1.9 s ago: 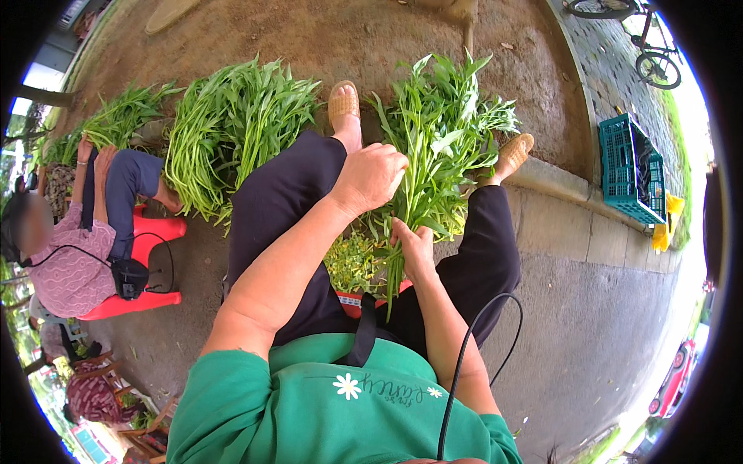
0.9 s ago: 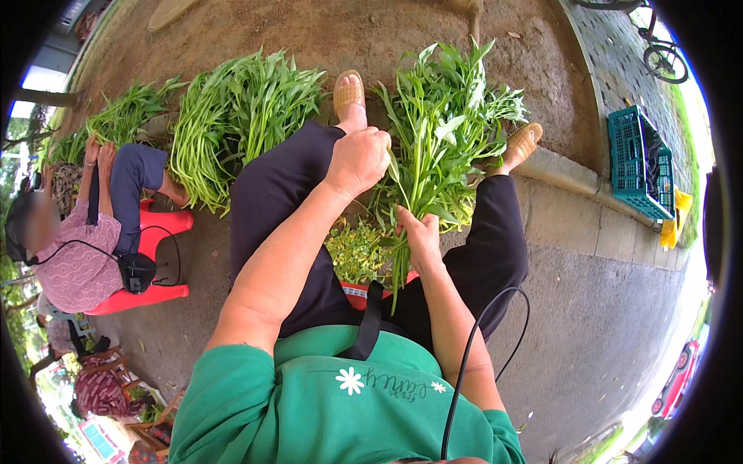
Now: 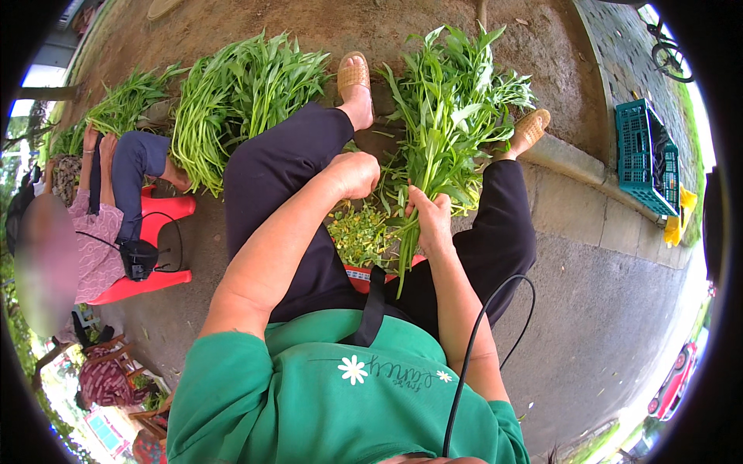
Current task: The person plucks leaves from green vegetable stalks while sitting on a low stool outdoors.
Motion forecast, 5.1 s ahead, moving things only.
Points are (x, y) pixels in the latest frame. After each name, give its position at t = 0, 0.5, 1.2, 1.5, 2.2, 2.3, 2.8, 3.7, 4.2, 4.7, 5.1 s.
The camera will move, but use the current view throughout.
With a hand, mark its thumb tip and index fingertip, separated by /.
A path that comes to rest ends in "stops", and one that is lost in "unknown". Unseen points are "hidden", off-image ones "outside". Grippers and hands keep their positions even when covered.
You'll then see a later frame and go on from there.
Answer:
left hand: (360, 189)/(368, 190) (361, 200)/(376, 198) (421, 137)/(421, 130) (410, 135)/(412, 134) (398, 137)/(395, 133) (398, 134)/(395, 131) (399, 129)/(395, 127) (358, 190)/(367, 189) (368, 194)/(370, 192) (410, 140)/(412, 127) (423, 140)/(426, 131)

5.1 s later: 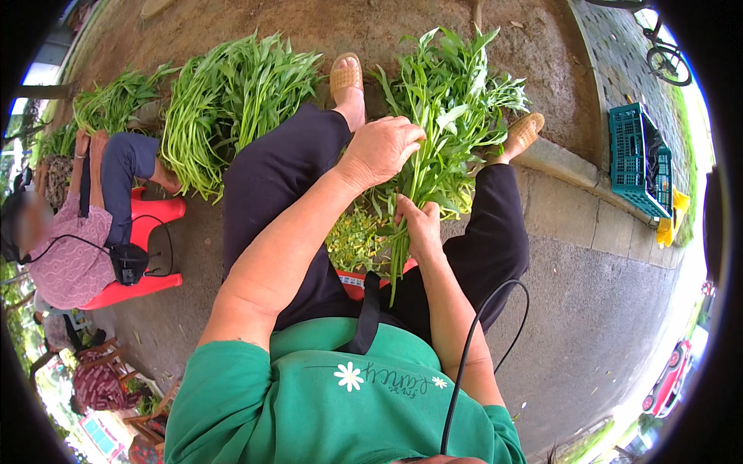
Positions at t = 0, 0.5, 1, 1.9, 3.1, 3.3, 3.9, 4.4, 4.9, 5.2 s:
left hand: (417, 146)/(420, 136) (394, 143)/(393, 140) (394, 140)/(394, 133) (368, 169)/(374, 167) (404, 147)/(399, 144) (411, 141)/(411, 136) (416, 149)/(419, 140) (401, 143)/(405, 141) (395, 145)/(396, 142) (394, 144)/(394, 143)

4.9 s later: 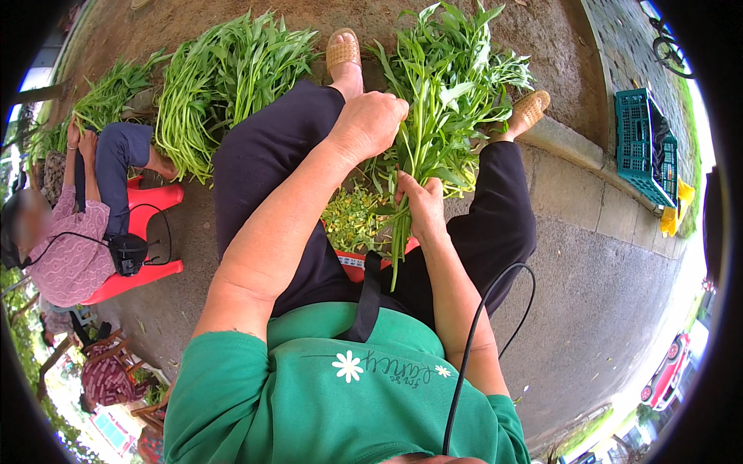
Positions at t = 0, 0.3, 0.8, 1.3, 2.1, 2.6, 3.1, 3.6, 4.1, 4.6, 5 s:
bunch of leafy green stalks: (430, 126) (430, 127) (431, 126) (430, 127) (457, 127) (468, 121) (486, 122) (490, 133) (483, 136) (472, 134) (461, 133)
left hand: (395, 119)/(396, 117) (395, 119)/(395, 118) (397, 120)/(396, 117) (392, 115)/(393, 114) (365, 185)/(374, 184) (404, 148)/(403, 144) (243, 408)/(277, 411) outside outside outside/(221, 458) outside
right hand: (402, 171)/(400, 187) (402, 171)/(401, 188) (403, 171)/(403, 185) (402, 173)/(403, 183) (442, 165)/(432, 154) (469, 166)/(458, 156) (479, 170)/(470, 158) (481, 173)/(470, 159) (474, 172)/(462, 161) (453, 167)/(442, 158) (433, 165)/(425, 159)

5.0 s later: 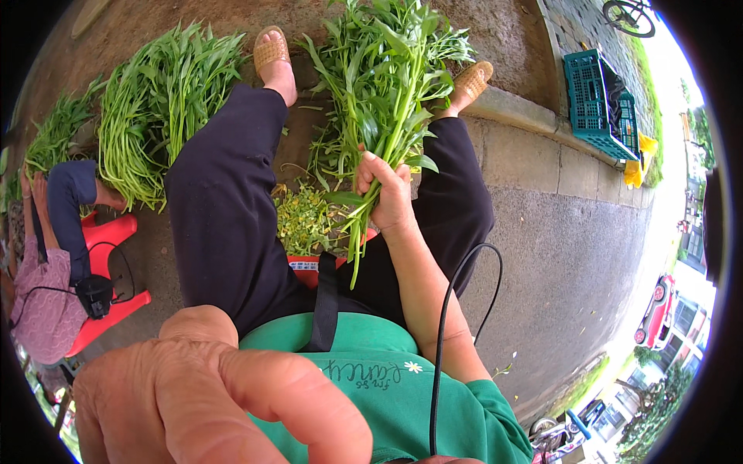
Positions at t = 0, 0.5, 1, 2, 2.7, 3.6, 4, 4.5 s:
bunch of leafy green stalks: (395, 116) (376, 110) (379, 106) (374, 108) stops
right hand: (368, 154)/(360, 150) (349, 160)/(349, 178) (342, 160)/(349, 183) (345, 159)/(348, 170) stops

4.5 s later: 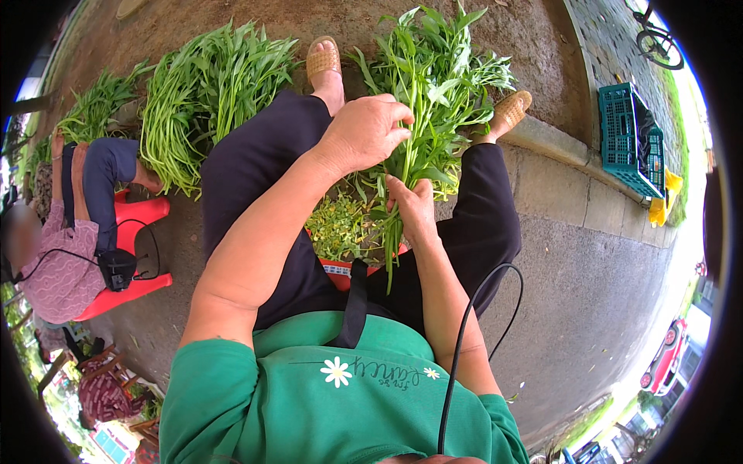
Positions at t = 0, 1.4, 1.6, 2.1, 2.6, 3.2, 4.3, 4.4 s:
left hand: (407, 131)/(406, 125) (377, 138)/(377, 138) (381, 135)/(379, 135) (382, 134)/(380, 135) (367, 127)/(367, 131) (338, 200)/(348, 199) (406, 149)/(410, 134) (402, 147)/(406, 138)

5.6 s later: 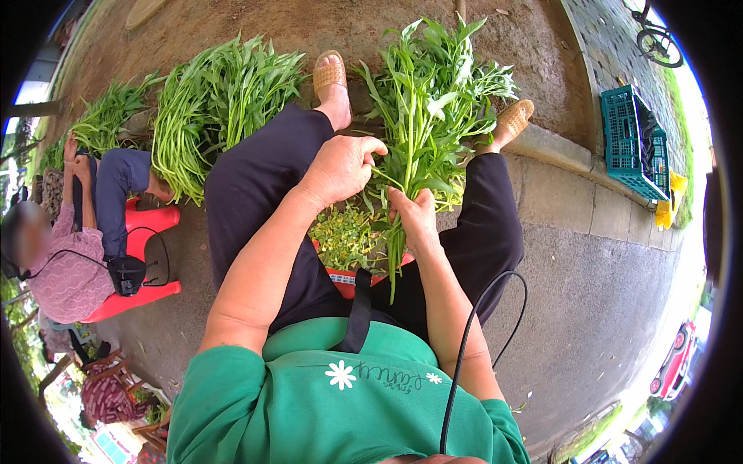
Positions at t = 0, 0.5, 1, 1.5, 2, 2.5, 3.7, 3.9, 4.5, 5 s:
left hand: (365, 164)/(380, 152) (372, 155)/(386, 145) (375, 149)/(387, 140) (365, 171)/(374, 160) (351, 220)/(370, 214) (388, 169)/(389, 151) (373, 167)/(384, 158) (373, 165)/(386, 157) (382, 155)/(397, 146) (376, 144)/(385, 133)

